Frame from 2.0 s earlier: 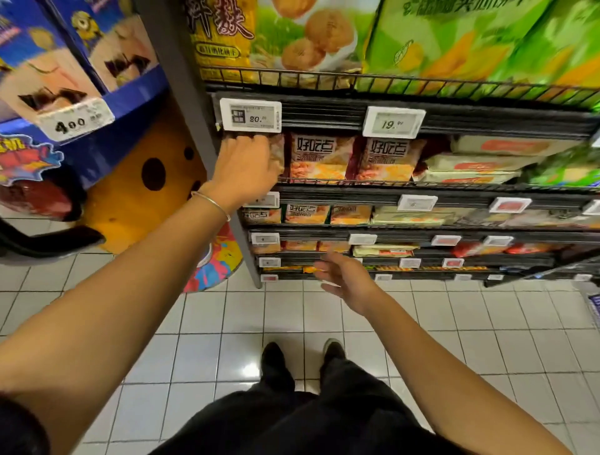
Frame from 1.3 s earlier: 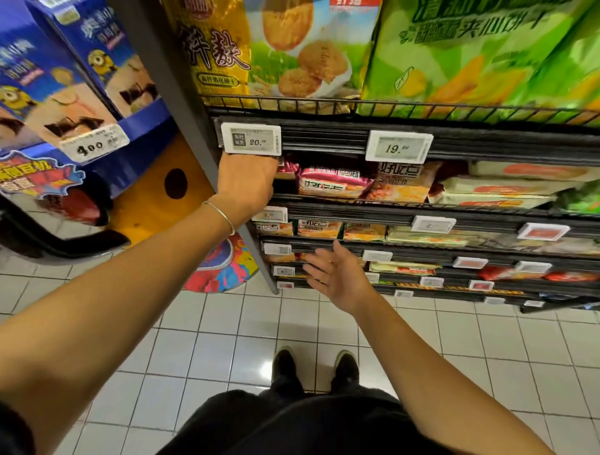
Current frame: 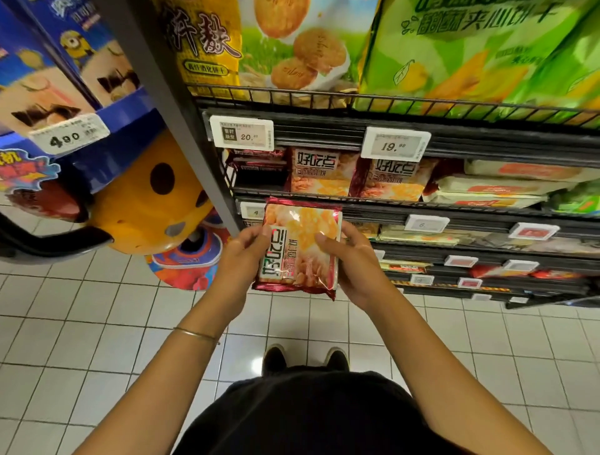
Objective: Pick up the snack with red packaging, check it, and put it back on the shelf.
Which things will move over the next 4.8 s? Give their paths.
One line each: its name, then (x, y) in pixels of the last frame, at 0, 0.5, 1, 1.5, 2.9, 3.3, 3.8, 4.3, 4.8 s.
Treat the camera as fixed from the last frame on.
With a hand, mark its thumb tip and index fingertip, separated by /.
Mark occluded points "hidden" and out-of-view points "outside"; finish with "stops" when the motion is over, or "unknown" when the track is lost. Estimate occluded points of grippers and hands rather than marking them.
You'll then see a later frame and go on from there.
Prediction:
red biscuit packet: (299, 248) (282, 244) (277, 243) (260, 243) (271, 258) (274, 259) (276, 259) (267, 261) (267, 264)
left hand: (267, 229)/(276, 231) (250, 245)/(260, 234) (245, 242)/(248, 203) (226, 227)/(237, 207) (225, 230)/(251, 239) (239, 247)/(252, 237) (249, 263)/(254, 231) (242, 221)/(255, 221) (228, 226)/(256, 245)
right hand: (315, 239)/(319, 226) (319, 248)/(317, 246) (301, 276)/(316, 250) (308, 248)/(304, 249) (320, 235)/(296, 238) (311, 261)/(311, 227) (309, 254)/(317, 239) (298, 251)/(283, 244) (302, 254)/(287, 251)

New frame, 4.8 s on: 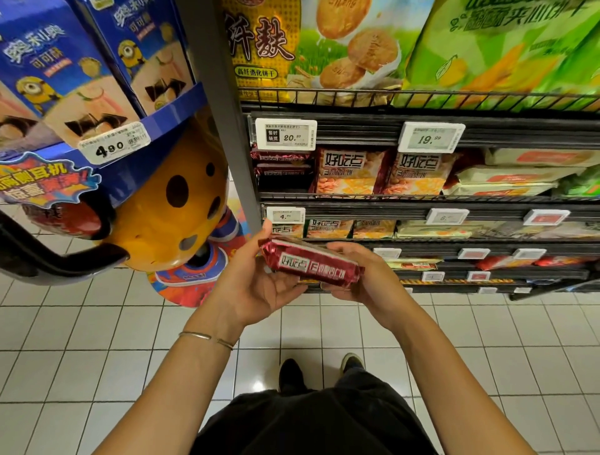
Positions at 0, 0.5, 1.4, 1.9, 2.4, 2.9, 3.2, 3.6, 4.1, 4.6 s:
red biscuit packet: (311, 262) (310, 253) (315, 244) (309, 250) (311, 251) (326, 266) (318, 255) (290, 244) (294, 258) (296, 246)
left hand: (276, 225)/(297, 244) (287, 246)/(296, 240) (277, 242)/(310, 257) (280, 240)/(279, 226) (295, 243)/(284, 210) (314, 303)/(311, 235) (303, 272)/(301, 228) (251, 237)/(276, 234) (258, 244)/(289, 249) (254, 240)/(297, 251)
right hand: (343, 250)/(327, 248) (352, 258)/(339, 257) (360, 222)/(331, 236) (353, 245)/(341, 247) (323, 273)/(310, 266) (324, 262)/(315, 245) (331, 254)/(323, 238) (339, 225)/(328, 239) (342, 235)/(335, 223) (344, 233)/(330, 240)

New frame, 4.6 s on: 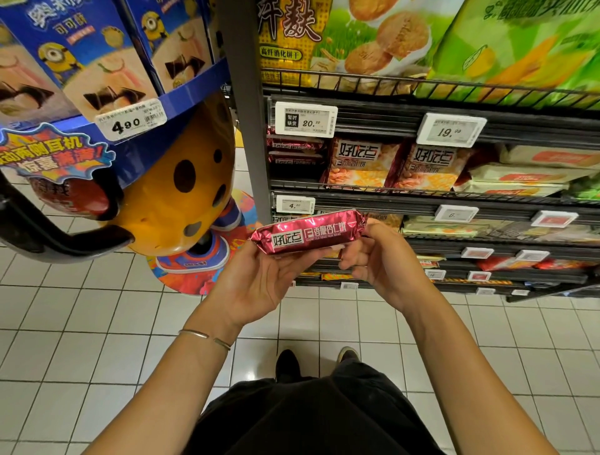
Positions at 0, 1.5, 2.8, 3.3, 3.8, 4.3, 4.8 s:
red biscuit packet: (309, 234) (322, 237) (323, 245) (343, 257) (341, 268) (314, 239) (312, 255)
left hand: (267, 226)/(310, 239) (278, 231)/(293, 227) (283, 225)/(284, 227) (353, 266)/(323, 228) (346, 305)/(314, 216) (262, 221)/(298, 222) (289, 249)/(308, 257)
right hand: (358, 223)/(344, 229) (366, 236)/(360, 234) (357, 237)/(351, 242) (356, 227)/(321, 239) (348, 241)/(328, 227) (358, 239)/(343, 238) (351, 241)/(339, 233)

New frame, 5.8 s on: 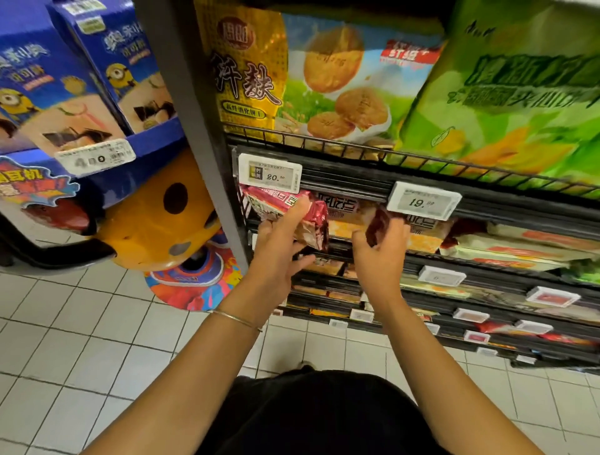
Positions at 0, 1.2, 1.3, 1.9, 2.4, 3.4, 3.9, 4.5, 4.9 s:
red biscuit packet: (289, 214) (288, 208) (279, 205) stops
red biscuit packet: (349, 219) (355, 212) (355, 213) (361, 223) (345, 287) (364, 440) outside outside outside
left hand: (309, 202)/(296, 208) (295, 195)/(298, 195) (290, 199)/(287, 194) (278, 204)/(281, 204) (311, 261)/(319, 257) (309, 412)/(322, 426) outside outside outside
right hand: (356, 231)/(370, 227) (372, 206)/(389, 200) (374, 206)/(389, 204) (390, 207)/(409, 196) (399, 269)/(387, 279) (436, 443)/outside outside/(474, 451) outside outside

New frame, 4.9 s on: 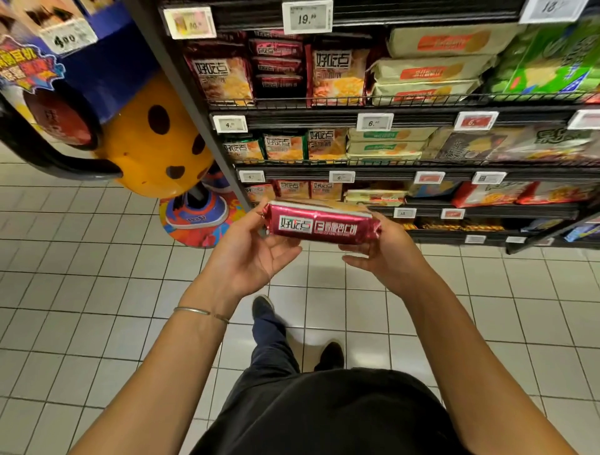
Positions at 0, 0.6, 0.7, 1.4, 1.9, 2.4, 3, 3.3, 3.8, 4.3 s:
red biscuit packet: (322, 222) (316, 240) (316, 241) (309, 243) (296, 258) (303, 245) (286, 226) (289, 227) (284, 223) (300, 232)
left hand: (274, 205)/(292, 212) (271, 223)/(274, 219) (269, 219)/(278, 224) (261, 218)/(277, 224) (273, 205)/(279, 214) (269, 196)/(283, 211) (263, 194)/(288, 217) (249, 202)/(283, 226) (277, 226)/(255, 196) (273, 223)/(274, 203)
right hand: (360, 211)/(347, 214) (369, 223)/(359, 217) (366, 223)/(358, 222) (354, 221)/(347, 216) (304, 268)/(296, 255) (296, 265)/(295, 228) (317, 239)/(307, 222) (319, 224)/(303, 225) (317, 233)/(302, 242) (333, 234)/(320, 228)

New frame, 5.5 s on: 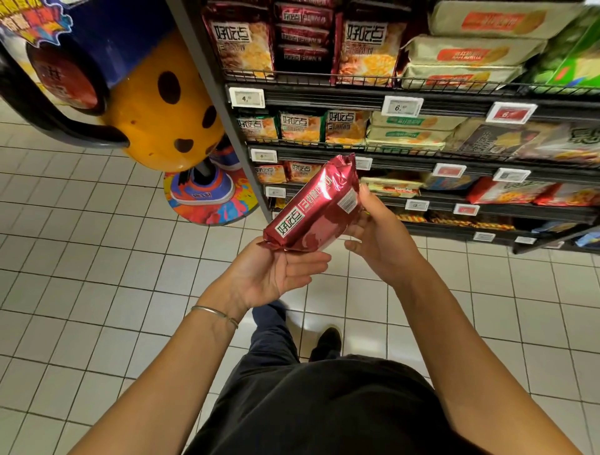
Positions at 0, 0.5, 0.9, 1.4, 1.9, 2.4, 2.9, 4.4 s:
red biscuit packet: (314, 206) (322, 235) (332, 222) (328, 233) (334, 225) (311, 208) (285, 123) (299, 46)
left hand: (290, 230)/(322, 248) (279, 221)/(288, 211) (276, 200)/(301, 218) (303, 212)/(314, 221) (316, 255)/(320, 214) (269, 191)/(284, 192) (257, 115)/(265, 110) (268, 52)/(261, 52)
right hand: (358, 186)/(336, 199) (361, 198)/(338, 206) (343, 233)/(330, 237) (346, 230)/(336, 212) (353, 213)/(351, 188) (339, 186)/(332, 183) (307, 117)/(312, 95) (328, 43)/(340, 20)

